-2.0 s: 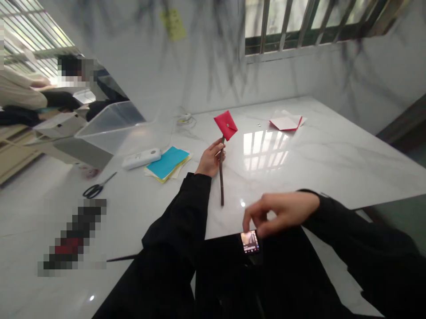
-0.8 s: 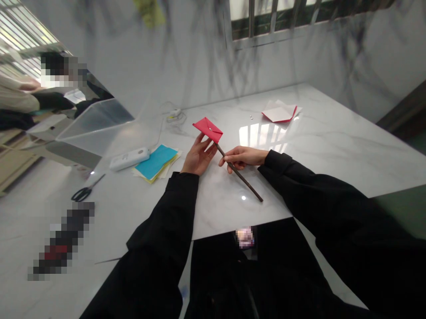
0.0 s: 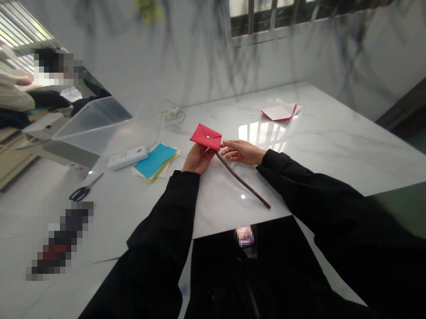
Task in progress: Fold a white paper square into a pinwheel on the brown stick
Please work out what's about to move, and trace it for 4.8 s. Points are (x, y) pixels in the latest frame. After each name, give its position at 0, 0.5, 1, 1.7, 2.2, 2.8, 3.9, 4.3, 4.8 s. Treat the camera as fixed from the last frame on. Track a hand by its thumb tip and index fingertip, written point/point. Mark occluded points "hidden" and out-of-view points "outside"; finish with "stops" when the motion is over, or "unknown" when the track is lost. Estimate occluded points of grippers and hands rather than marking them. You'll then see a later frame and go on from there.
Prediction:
brown stick: (241, 180) (233, 193) (230, 194) (226, 193) (223, 195) (218, 183) (216, 191) stops
creased red paper square: (207, 137) (212, 140) (213, 140) (213, 140) (213, 140) (222, 135) (220, 140) stops
small metal pin: (208, 136) (214, 139) (215, 139) (215, 140) (215, 140) (223, 134) (220, 141) stops
left hand: (207, 136)/(209, 137) (213, 139)/(216, 139) (213, 140)/(215, 139) (213, 140)/(216, 140) (214, 141)/(215, 140) (210, 144)/(206, 138) (218, 142)/(215, 138) stops
right hand: (222, 142)/(220, 147) (221, 142)/(221, 144) (221, 144)/(220, 144) (222, 143)/(221, 145) (221, 144)/(223, 145) (228, 138)/(230, 138) (226, 141)/(226, 142) (226, 142)/(226, 142) (221, 146)/(220, 143)

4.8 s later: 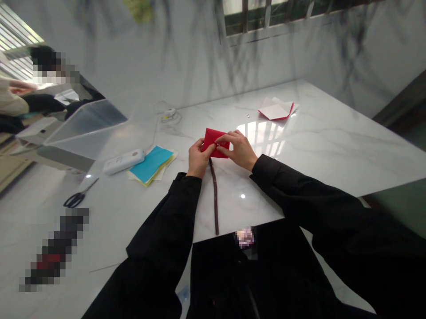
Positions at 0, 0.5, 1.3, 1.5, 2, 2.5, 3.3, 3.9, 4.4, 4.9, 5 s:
creased red paper square: (216, 143) (210, 142) (197, 137) (197, 136) (197, 136) (196, 136) (202, 138) (211, 135) (213, 135) (220, 131) (219, 131)
small metal pin: (217, 144) (224, 142) (230, 147) hidden hidden hidden hidden hidden hidden hidden hidden
left hand: (218, 144)/(213, 141) (209, 141)/(206, 141) (202, 142)/(197, 142) (208, 144)/(200, 140) (203, 141)/(198, 139) (205, 143)/(198, 139) (209, 143)/(200, 139) (206, 137)/(211, 150) (200, 137)/(205, 145) (215, 148)/(210, 141) (215, 148)/(212, 142)
right hand: (219, 147)/(217, 144) (225, 142)/(225, 144) (231, 149)/(229, 146) (229, 145)/(228, 140) (223, 139)/(222, 130) (233, 142)/(229, 143) (232, 127)/(229, 120) (228, 133)/(223, 123) (232, 138)/(222, 131) (238, 133)/(229, 122) (236, 131)/(228, 123)

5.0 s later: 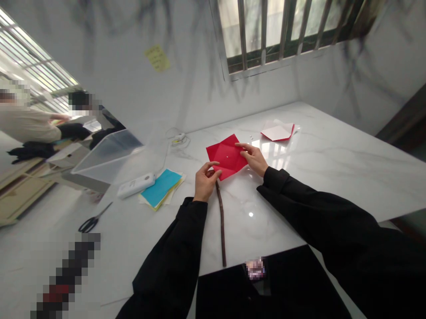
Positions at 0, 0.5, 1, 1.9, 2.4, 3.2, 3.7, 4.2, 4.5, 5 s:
creased red paper square: (226, 156) (223, 156) (225, 156) (162, 197) (157, 193) stops
left hand: (223, 171)/(219, 165) (216, 169)/(211, 158) (211, 167)/(206, 157) (180, 194)/(174, 182) (179, 183)/(168, 180) (213, 164)/(212, 177) (215, 163)/(214, 175) (216, 162)/(216, 174) (217, 162)/(218, 174) (219, 162)/(220, 173)
right hand: (242, 153)/(234, 145) (243, 143)/(240, 145) (238, 151)/(239, 151) (233, 161)/(232, 162) (233, 163)/(232, 164) (224, 173)/(234, 180) outside/(241, 308) (265, 300)/(264, 295) (238, 196)/(234, 195) (263, 142)/(264, 137)

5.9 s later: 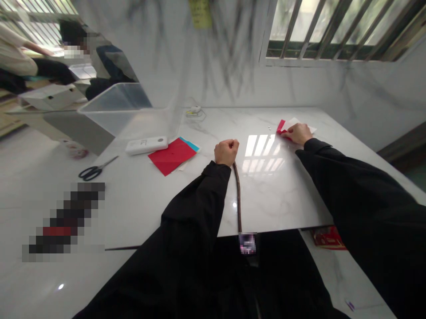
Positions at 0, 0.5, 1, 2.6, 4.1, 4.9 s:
white paper square: (292, 127) (292, 130) (299, 121) (245, 133) (252, 141) (249, 142)
left hand: (236, 140)/(237, 150) (237, 139)/(236, 151) (242, 134)/(243, 143) (241, 140)/(237, 137) (242, 144)/(231, 129) (247, 145)/(241, 139)
right hand: (282, 132)/(290, 136) (286, 132)/(291, 136) (302, 115)/(300, 119) (273, 284)/(270, 286) (259, 140)/(261, 146) (254, 145)/(251, 149)

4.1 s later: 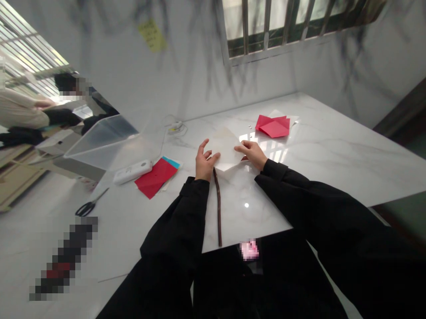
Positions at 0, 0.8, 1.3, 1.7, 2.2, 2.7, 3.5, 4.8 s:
white paper square: (226, 150) (223, 152) (224, 161) (223, 162) (224, 163) (225, 151) (219, 155) (222, 158)
left hand: (220, 154)/(208, 140) (223, 154)/(219, 148) (223, 156)/(221, 153) (219, 156)/(219, 153) (217, 154)/(216, 152) (225, 162)/(225, 162) (218, 155)/(215, 153) (218, 155)/(213, 154)
right hand: (234, 146)/(240, 151) (230, 152)/(231, 156) (225, 155)/(222, 157) (223, 155)/(220, 159) (224, 154)/(223, 161) (225, 151)/(222, 157) (219, 161)/(219, 165) (223, 154)/(225, 155)

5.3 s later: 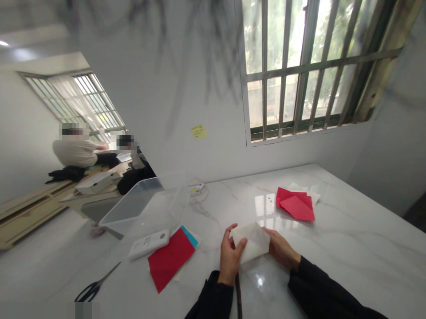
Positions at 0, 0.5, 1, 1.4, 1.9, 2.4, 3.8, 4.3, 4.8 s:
white paper square: (251, 242) (252, 242) (253, 241) (255, 241) (257, 238) (257, 239) (256, 237) (239, 227) (246, 230)
left hand: (247, 237)/(236, 225) (250, 239)/(245, 231) (254, 241)/(250, 233) (258, 244)/(252, 231) (261, 244)/(255, 229) (259, 242)/(253, 228) (259, 242)/(253, 229) (241, 228)/(236, 221) (248, 232)/(241, 223)
right hand: (262, 229)/(250, 233) (254, 238)/(250, 237) (255, 237)/(252, 238) (256, 240)/(255, 238) (259, 241)/(257, 235) (261, 242)/(258, 237) (260, 242)/(257, 237) (280, 221)/(278, 216) (278, 210)/(279, 208)

